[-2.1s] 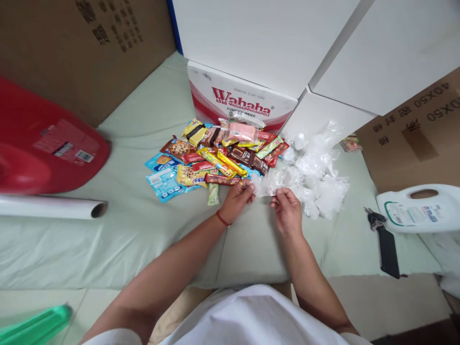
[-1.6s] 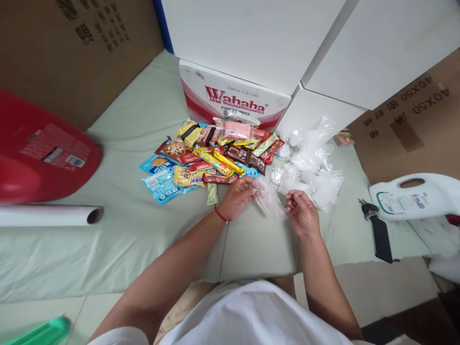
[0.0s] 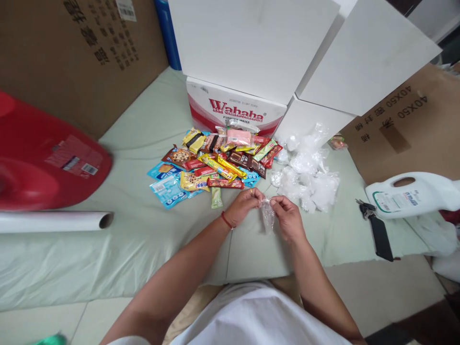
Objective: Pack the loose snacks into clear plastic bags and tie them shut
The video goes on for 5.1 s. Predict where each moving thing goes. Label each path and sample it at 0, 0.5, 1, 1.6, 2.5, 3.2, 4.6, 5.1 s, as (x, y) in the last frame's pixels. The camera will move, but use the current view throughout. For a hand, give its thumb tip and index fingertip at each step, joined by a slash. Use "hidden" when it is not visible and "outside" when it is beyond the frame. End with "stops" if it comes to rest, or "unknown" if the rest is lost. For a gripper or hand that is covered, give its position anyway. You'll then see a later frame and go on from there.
clear plastic wrap sheet: (267, 213) (271, 206) (276, 208) (261, 208) (271, 204) (278, 209) (269, 215) (256, 224)
left hand: (262, 201)/(260, 202) (257, 197)/(254, 198) (271, 207)/(266, 198) (256, 183)/(252, 197) (251, 183)/(256, 196) (262, 216)/(264, 216) (234, 213)/(230, 216) (211, 226)/(205, 233)
right hand: (271, 201)/(271, 203) (287, 192)/(287, 199) (290, 194)/(291, 200) (276, 201)/(273, 205) (284, 200)/(286, 208) (288, 201)/(290, 208) (295, 204)/(294, 207) (291, 206)/(289, 208)

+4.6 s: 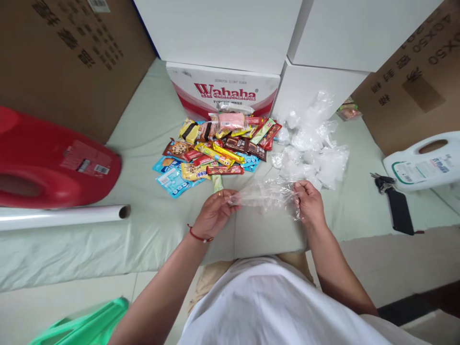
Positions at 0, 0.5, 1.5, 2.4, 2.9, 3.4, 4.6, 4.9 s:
clear plastic wrap sheet: (267, 196) (255, 206) (256, 212) (256, 209) (260, 212) (253, 215) (250, 223) (255, 217)
left hand: (231, 197)/(229, 200) (211, 210)/(207, 217) (224, 193)/(220, 202) (225, 193)/(223, 193) (229, 194)/(226, 193) (222, 191)/(217, 192) (228, 201)/(224, 192) (226, 200)/(223, 189)
right hand: (295, 183)/(296, 186) (291, 185)/(291, 188) (291, 198)/(289, 203) (244, 220)/(242, 221) (235, 215)/(228, 203) (246, 261)/(250, 263) (261, 212)/(259, 196) (275, 175)/(272, 174)

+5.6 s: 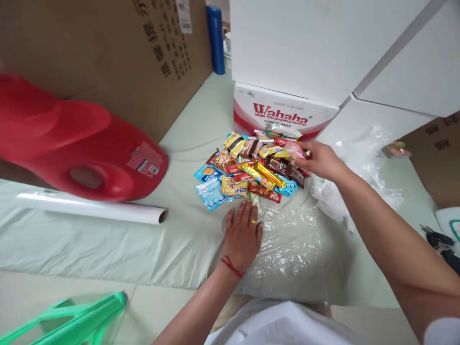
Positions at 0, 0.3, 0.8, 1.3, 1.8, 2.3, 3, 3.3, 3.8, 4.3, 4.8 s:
pink snack in clear wrapper: (295, 150) (322, 137) (324, 158) (307, 177) (290, 195) (305, 152) (295, 168) (295, 168) (295, 168) (284, 167) (270, 187)
bunch of yellow snack bars: (262, 174) (262, 174) (262, 174) (262, 174) (262, 174) (262, 174) (280, 177) (309, 212) (269, 250) (278, 249) (278, 249)
right hand: (289, 163)/(294, 157) (312, 143)/(317, 143) (323, 142)/(324, 150) unknown

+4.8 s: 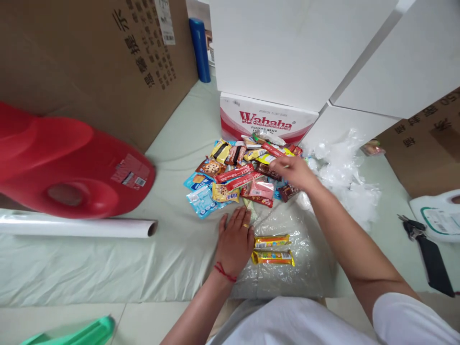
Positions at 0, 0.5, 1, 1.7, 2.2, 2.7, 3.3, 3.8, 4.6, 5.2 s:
clear plastic wrap sheet: (277, 251) (277, 251) (277, 251) (277, 251) (277, 251) (273, 251) (268, 257) (269, 255) (254, 252) (267, 248)
pink snack in clear wrapper: (262, 190) (262, 190) (262, 190) (271, 178) (271, 186) stops
bunch of yellow snack bars: (272, 250) (272, 250) (272, 250) (272, 250) (272, 250) (272, 250) (270, 248) (271, 252) (258, 253) (266, 248)
left hand: (250, 227)/(252, 212) (250, 227)/(251, 211) (249, 227)/(251, 211) (249, 228)/(252, 211) (244, 228)/(250, 209) (239, 230)/(233, 207) (231, 251)/(246, 249) (220, 290)/(245, 275) (232, 254)/(230, 265) (244, 255)/(244, 257)

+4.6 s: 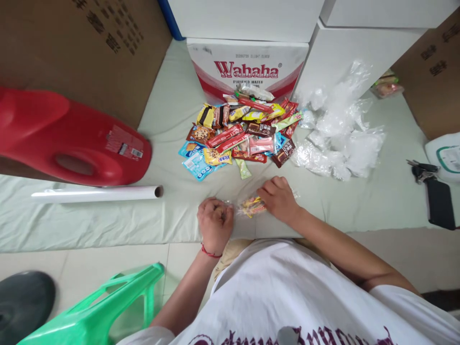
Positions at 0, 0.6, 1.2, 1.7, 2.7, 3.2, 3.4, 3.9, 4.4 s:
clear plastic wrap sheet: (252, 206) (265, 202) (270, 198) (272, 200) (274, 202) (257, 198) (262, 198) (266, 192) (284, 181)
bunch of yellow snack bars: (254, 205) (261, 201) (268, 198) (268, 200) (271, 202) (259, 203) (263, 197) (268, 194) (282, 182)
left hand: (229, 206)/(228, 215) (238, 205)/(239, 208) (255, 210)/(260, 192) (256, 212)/(263, 198) (257, 215)/(267, 203) (261, 214)/(272, 202) (255, 212)/(264, 198) (268, 214)/(275, 194) (285, 184)/(288, 173)
right hand: (261, 192)/(259, 195) (257, 215)/(246, 206) (285, 198)/(285, 179) (297, 194)/(291, 182) (290, 192)/(293, 192) (267, 196)/(265, 199) (262, 210)/(257, 196) (289, 217)/(280, 213) (293, 192)/(285, 180)

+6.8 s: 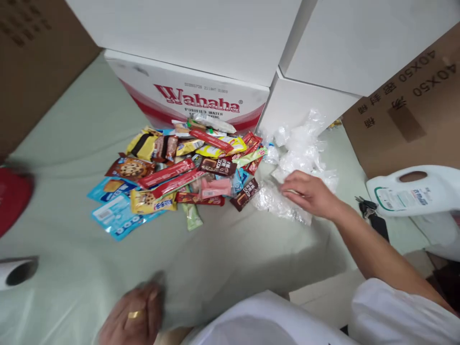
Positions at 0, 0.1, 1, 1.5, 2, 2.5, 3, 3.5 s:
clear plastic wrap sheet: (273, 199) (268, 202) (237, 249) (237, 239) (236, 261) (244, 267) (252, 260) (232, 259)
left hand: (154, 291)/(159, 293) (148, 297)/(157, 290) (201, 247)/(196, 240) (215, 247)/(216, 253) (229, 280)/(216, 274) (215, 262)/(210, 262) (168, 287)/(204, 265) (231, 277)/(221, 273)
right hand: (285, 192)/(280, 190) (268, 197)/(257, 192) (273, 270)/(261, 275) (255, 241)/(253, 232) (257, 271)/(253, 263) (256, 245)/(257, 243) (270, 248)/(268, 249) (239, 279)/(233, 276)

